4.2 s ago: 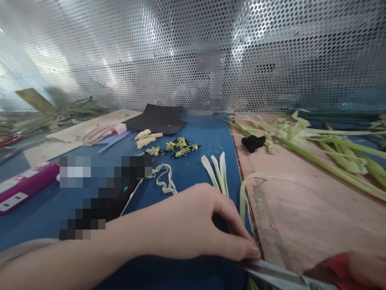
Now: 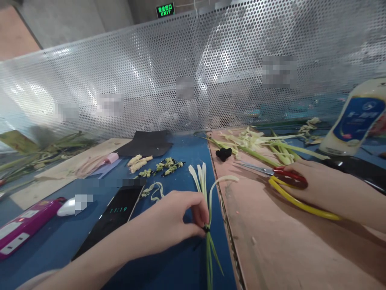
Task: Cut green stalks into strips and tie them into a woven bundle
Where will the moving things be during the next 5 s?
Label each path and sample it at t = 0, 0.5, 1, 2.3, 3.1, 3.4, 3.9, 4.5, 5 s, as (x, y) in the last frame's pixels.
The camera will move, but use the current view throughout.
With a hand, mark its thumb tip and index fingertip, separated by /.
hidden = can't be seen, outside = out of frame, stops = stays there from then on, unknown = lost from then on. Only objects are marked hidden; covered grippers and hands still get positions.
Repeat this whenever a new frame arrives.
tied bundle of green stalk strips: (206, 219) (207, 216) (210, 203) (215, 203) (215, 217) (218, 218) (224, 216) (224, 224) (221, 220)
scissors with red and yellow handles: hidden (282, 181) (271, 184) stops
curly pale green strip: (155, 192) (155, 192) (155, 192) (155, 192) (127, 212) (101, 241) stops
left hand: (204, 234)/(204, 228) (200, 223)/(204, 218) (205, 204)/(210, 206) (209, 221)/(221, 212) (222, 226)/(215, 225) (243, 233)/(225, 225) (237, 223)/(235, 226) (235, 233)/(232, 234) (238, 225)/(233, 228)

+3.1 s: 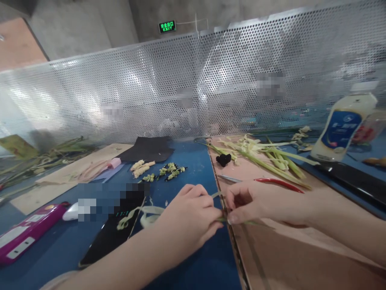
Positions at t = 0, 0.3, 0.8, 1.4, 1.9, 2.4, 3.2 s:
tied bundle of green stalk strips: (218, 217) (221, 219) (227, 216) (227, 224) (224, 220) (228, 220) (229, 222)
curly pale green strip: (135, 214) (115, 239) (122, 237) stops
left hand: (225, 226)/(218, 226) (244, 232)/(228, 226) (239, 222)/(237, 226) (237, 232)/(234, 234) (240, 225)/(235, 227) (242, 226)/(239, 230) (232, 228)/(233, 226)
right hand: (227, 221)/(235, 214) (229, 221)/(234, 211) (239, 207)/(229, 205) (239, 222)/(239, 222) (233, 215)/(246, 219) (235, 214)/(229, 212) (233, 218)/(239, 220)

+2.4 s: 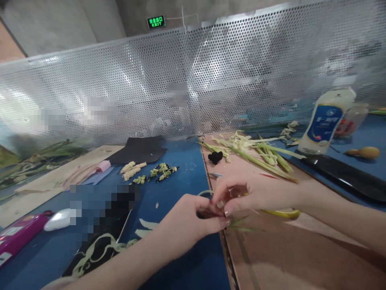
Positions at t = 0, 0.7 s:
left hand: (230, 224)/(229, 228) (221, 226)/(223, 225)
right hand: (224, 213)/(218, 211) (222, 217)/(228, 218)

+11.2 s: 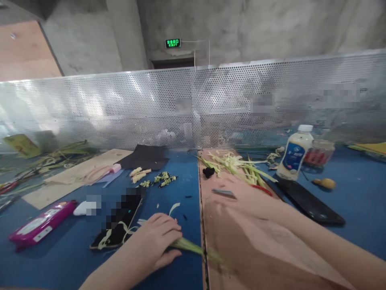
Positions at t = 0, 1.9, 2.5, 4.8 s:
tied bundle of green stalk strips: (181, 243) (105, 219) (81, 214) (178, 183)
curly pale green strip: (116, 234) (116, 234) (143, 207) (191, 186)
left hand: (180, 250)/(184, 239) (113, 195)/(115, 192) (94, 187)/(94, 183) (179, 178)/(182, 178)
right hand: (220, 200)/(220, 192) (209, 208)/(208, 215) (158, 203)/(158, 206) unknown

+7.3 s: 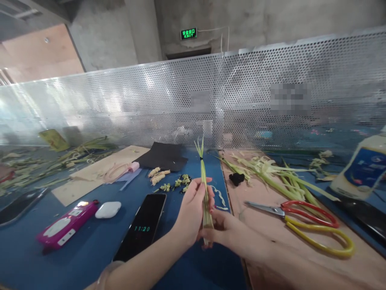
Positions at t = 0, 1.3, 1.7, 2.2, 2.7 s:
tied bundle of green stalk strips: (206, 197) (216, 199) (219, 204) (222, 205) (223, 203)
left hand: (205, 183)/(210, 181) (222, 193)/(230, 199) (228, 199)/(237, 203) (228, 201)/(238, 204) (229, 202)/(237, 207)
right hand: (199, 233)/(199, 234) (239, 180)/(233, 165) (236, 172)/(234, 160) (237, 172)/(242, 165) (237, 173)/(237, 167)

